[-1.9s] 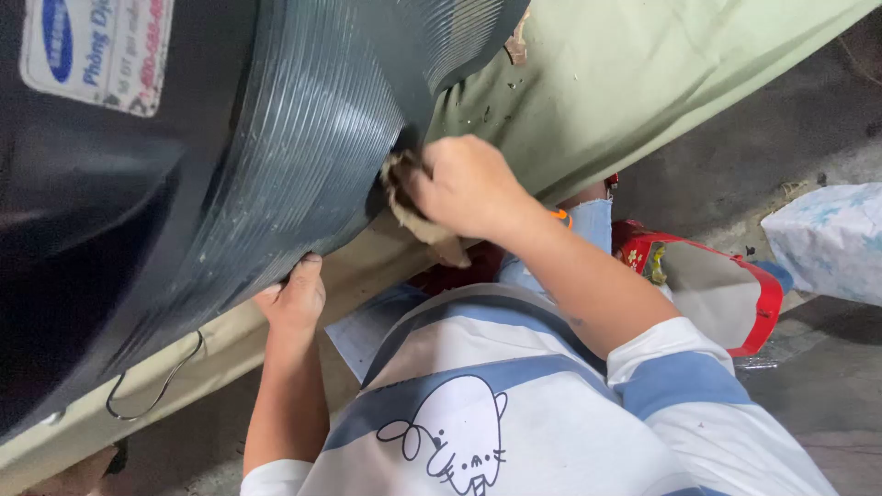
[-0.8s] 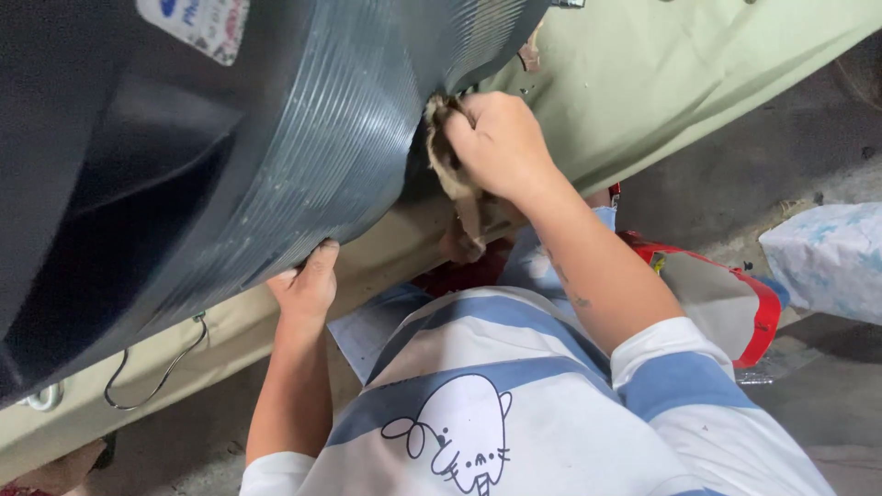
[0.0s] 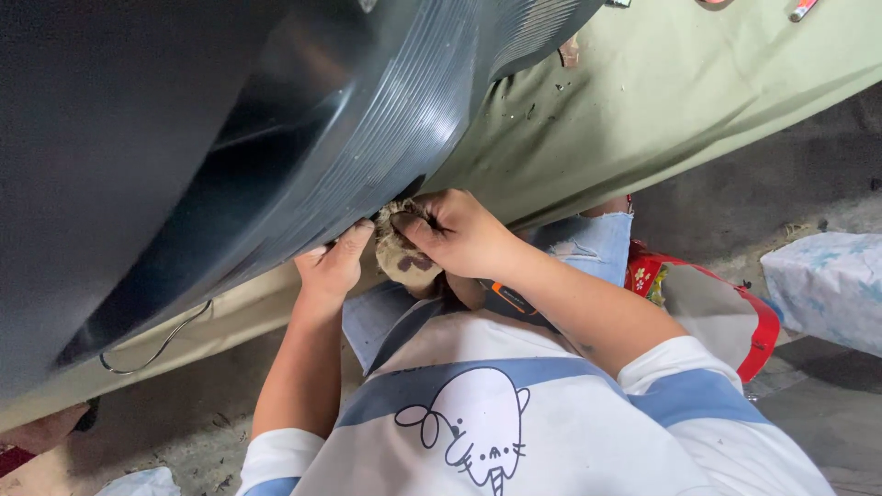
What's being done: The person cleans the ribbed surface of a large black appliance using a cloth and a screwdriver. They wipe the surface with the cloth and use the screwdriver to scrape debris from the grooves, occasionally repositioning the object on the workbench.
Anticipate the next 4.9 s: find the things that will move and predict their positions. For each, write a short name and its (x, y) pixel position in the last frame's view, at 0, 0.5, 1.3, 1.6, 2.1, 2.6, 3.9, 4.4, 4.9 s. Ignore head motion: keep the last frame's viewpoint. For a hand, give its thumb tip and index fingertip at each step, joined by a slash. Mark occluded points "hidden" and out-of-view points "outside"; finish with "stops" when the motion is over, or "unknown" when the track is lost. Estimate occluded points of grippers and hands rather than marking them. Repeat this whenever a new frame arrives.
brown patterned cloth: (402, 252) (416, 244) (399, 251) (435, 224) (432, 232) (413, 239) (408, 243) (426, 227) (439, 209)
left hand: (371, 223)/(363, 213) (369, 222)/(362, 210) (378, 217)/(370, 198) (375, 217)/(371, 202) (374, 214)/(368, 201) (377, 214)/(371, 200) (374, 213)/(365, 199) (373, 217)/(369, 205) (374, 209)/(366, 195)
right hand: (401, 215)/(427, 244) (419, 209)/(433, 235) (396, 212)/(425, 243) (437, 176)/(460, 211) (432, 198)/(448, 220) (413, 206)/(435, 226) (409, 214)/(431, 231) (425, 191)/(451, 216) (447, 165)/(452, 194)

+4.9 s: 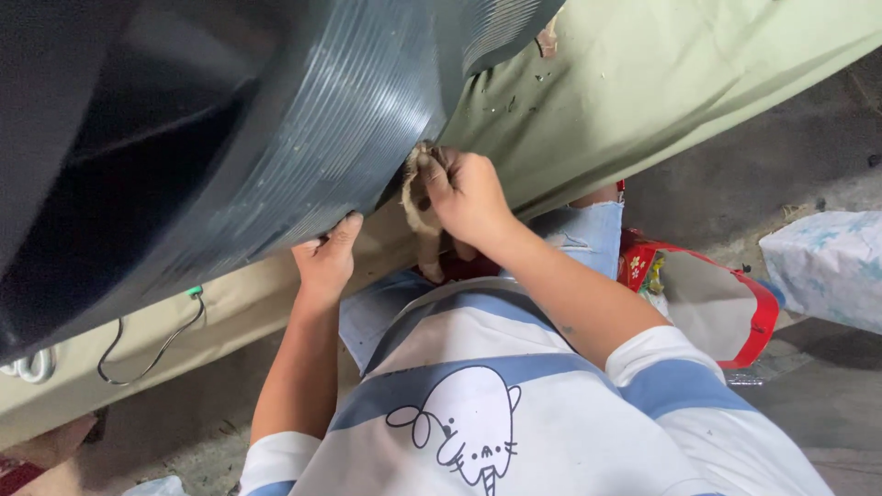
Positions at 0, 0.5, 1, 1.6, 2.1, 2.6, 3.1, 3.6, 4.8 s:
brown patterned cloth: (419, 207) (387, 239) (423, 209) (389, 236) (389, 238) (394, 235) (387, 240) (450, 196) (428, 197)
right hand: (425, 162)/(432, 191) (387, 210)/(423, 234) (431, 178)/(447, 194) (393, 200)/(419, 230) (392, 212)/(421, 227) (398, 206)/(426, 224) (394, 208)/(418, 233) (457, 153)/(475, 177) (430, 160)/(438, 186)

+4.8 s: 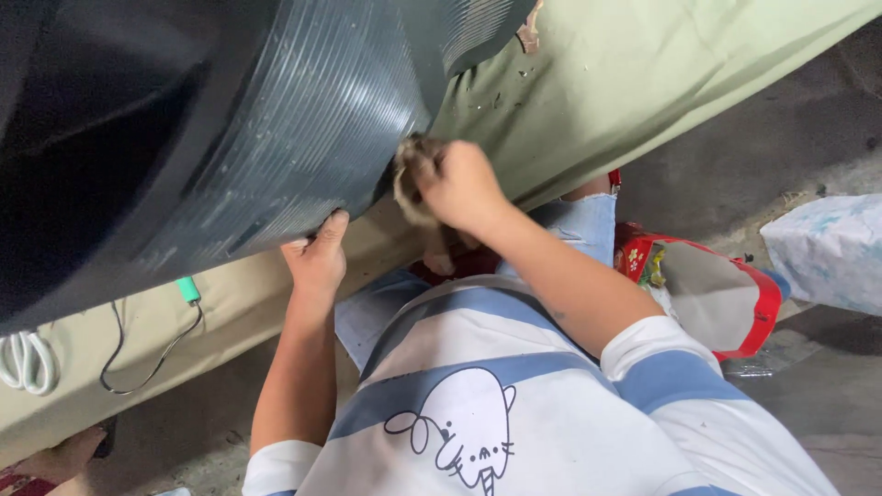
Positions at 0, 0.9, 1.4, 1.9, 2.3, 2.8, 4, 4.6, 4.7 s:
brown patterned cloth: (415, 193) (424, 190) (422, 188) (421, 192) (418, 199) (426, 184) (407, 216) (414, 200) (424, 192)
right hand: (415, 156)/(425, 182) (426, 152)/(436, 175) (423, 141)/(424, 170) (412, 143)/(426, 171) (411, 151)/(426, 183) (437, 131)/(439, 157) (412, 180)/(416, 202) (415, 163)/(421, 186) (428, 141)/(427, 169)

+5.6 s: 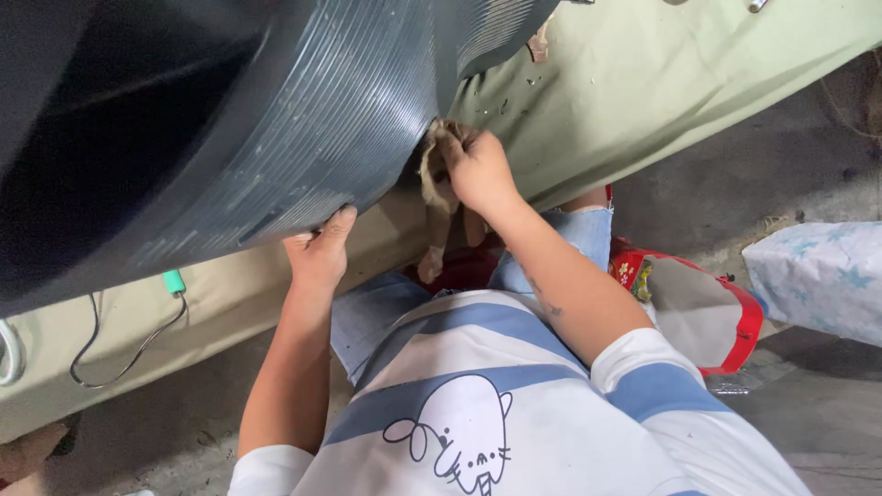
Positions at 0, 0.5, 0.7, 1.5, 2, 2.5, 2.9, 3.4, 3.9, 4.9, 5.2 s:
brown patterned cloth: (437, 190) (440, 188) (427, 195) (443, 189) (440, 186) (448, 184) (438, 194) (443, 187) (426, 199) (440, 192) (416, 218)
right hand: (443, 132)/(436, 156) (443, 133)/(441, 158) (431, 151)/(430, 175) (445, 138)/(446, 163) (442, 135)/(446, 162) (450, 132)/(452, 154) (442, 145)/(442, 166) (451, 134)/(447, 156) (432, 157)/(430, 176) (443, 148)/(444, 171) (420, 191)/(423, 208)

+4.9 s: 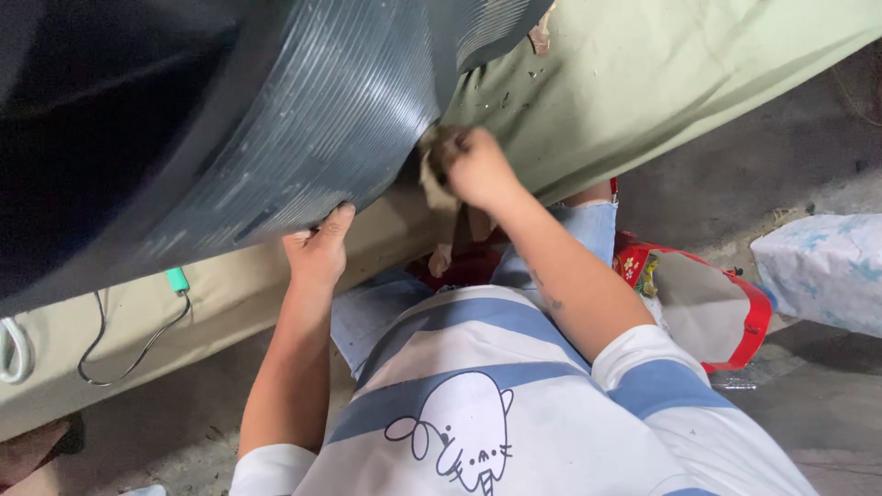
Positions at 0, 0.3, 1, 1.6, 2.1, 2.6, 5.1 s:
large black ribbed plastic casing: (237, 114) (237, 109) (237, 117) outside (377, 55) (373, 47) (221, 81)
brown patterned cloth: (440, 189) (416, 215) (414, 213) (423, 224) (452, 199) (446, 214) (439, 246)
orange and black handled screwdriver: hidden hidden hidden (493, 256) (506, 233) (503, 238) (493, 285)
left hand: (349, 200)/(339, 186) (350, 203)/(337, 188) (353, 207)/(339, 188) (375, 201)/(358, 184) (366, 207)/(352, 223) (363, 207)/(359, 213) unknown
right hand: (442, 145)/(444, 167) (419, 188)/(423, 206) (410, 172)/(415, 194) (423, 164)/(425, 186) (467, 130)/(472, 127) (442, 148)/(439, 166) (438, 205)/(443, 230)

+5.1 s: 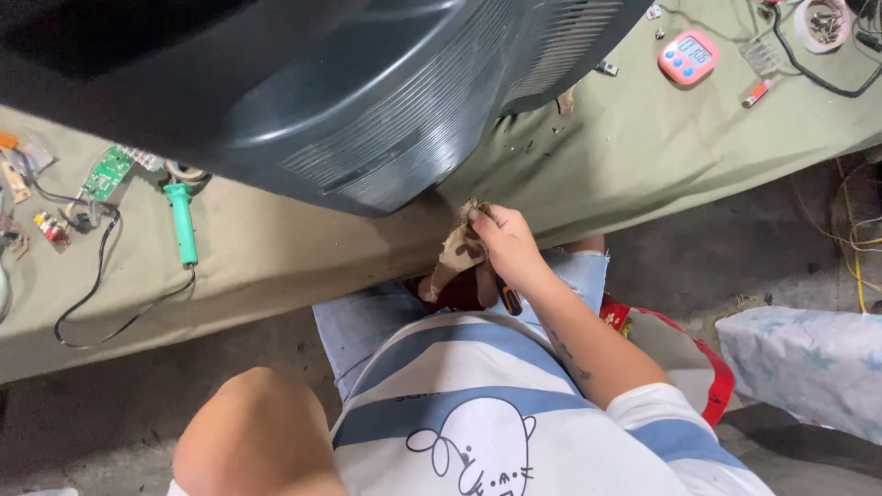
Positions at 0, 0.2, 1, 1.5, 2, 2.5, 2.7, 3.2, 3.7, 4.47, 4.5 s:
large black ribbed plastic casing: (358, 76) (358, 76) (358, 76) (358, 76) (359, 39) (364, 51) (359, 44) (340, 49) (338, 35) (414, 10) (423, 12)
brown patterned cloth: (462, 251) (470, 249) (468, 284) (456, 208) (439, 213) (431, 189) (429, 184) (438, 173) stops
orange and black handled screwdriver: (506, 293) (517, 293) (511, 285) (508, 281) (533, 262) (486, 234) (492, 223) (465, 191) (470, 175) (526, 180) (530, 180)
right hand: (468, 214)/(469, 236) (477, 209)/(480, 231) (458, 274)/(460, 268) (523, 208)/(507, 207) (527, 205)/(509, 214) (501, 253)/(483, 215) (498, 242)/(481, 205) (489, 231)/(473, 194) (488, 226)/(475, 189) (523, 202)/(527, 165) (527, 198)/(531, 163)

